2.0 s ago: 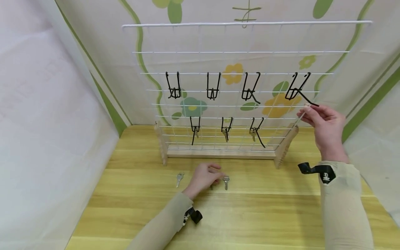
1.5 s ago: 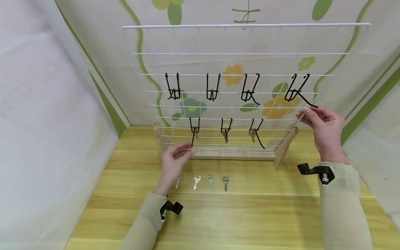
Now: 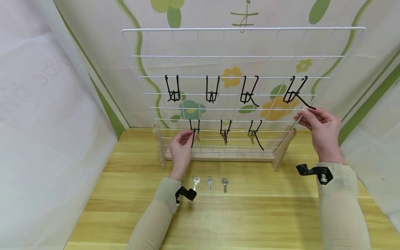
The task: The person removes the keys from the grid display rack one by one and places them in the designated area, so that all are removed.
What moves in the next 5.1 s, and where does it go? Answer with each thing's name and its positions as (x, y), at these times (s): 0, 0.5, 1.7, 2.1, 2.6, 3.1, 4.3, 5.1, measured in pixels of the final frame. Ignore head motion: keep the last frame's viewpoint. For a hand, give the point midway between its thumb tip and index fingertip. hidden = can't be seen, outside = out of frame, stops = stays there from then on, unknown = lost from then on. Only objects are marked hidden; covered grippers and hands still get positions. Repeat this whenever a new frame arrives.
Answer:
small silver key: (197, 137) (197, 138) (191, 150) (190, 157) (203, 173) (223, 178) (239, 183) (237, 184)
left hand: (194, 133) (194, 134) (187, 145) (185, 154) (199, 169) (222, 175) (238, 179) (239, 180)

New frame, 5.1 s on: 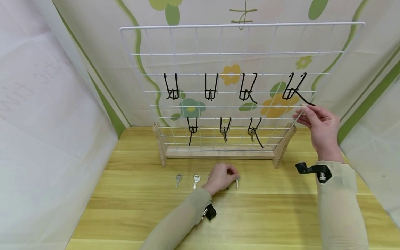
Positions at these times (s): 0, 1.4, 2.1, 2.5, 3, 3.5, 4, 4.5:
small silver key: (224, 135) (224, 135) (224, 136) (224, 138) (228, 142) (229, 146) (229, 150) (233, 166)
left hand: (239, 178) (222, 134) (225, 132) (225, 133) (226, 138) (226, 141) (226, 145) (231, 161)

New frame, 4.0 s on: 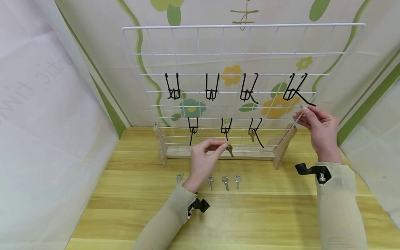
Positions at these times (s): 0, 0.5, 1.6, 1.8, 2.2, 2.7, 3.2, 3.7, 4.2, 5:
small silver key: (230, 150) (234, 166) (244, 177) (247, 174) (249, 174) (250, 179) stops
left hand: (227, 145) (232, 161) (244, 173) (247, 170) (250, 170) (251, 175) (253, 177) (253, 175) (252, 175) (250, 169)

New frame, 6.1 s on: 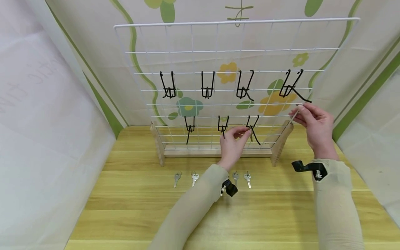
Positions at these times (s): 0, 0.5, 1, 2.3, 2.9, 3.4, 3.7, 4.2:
small silver key: (251, 135) (249, 138) (251, 143) (256, 164) (262, 170) (265, 175) (265, 178) hidden
left hand: (252, 130) (252, 132) (254, 139) (259, 160) (262, 168) (266, 172) (266, 175) unknown

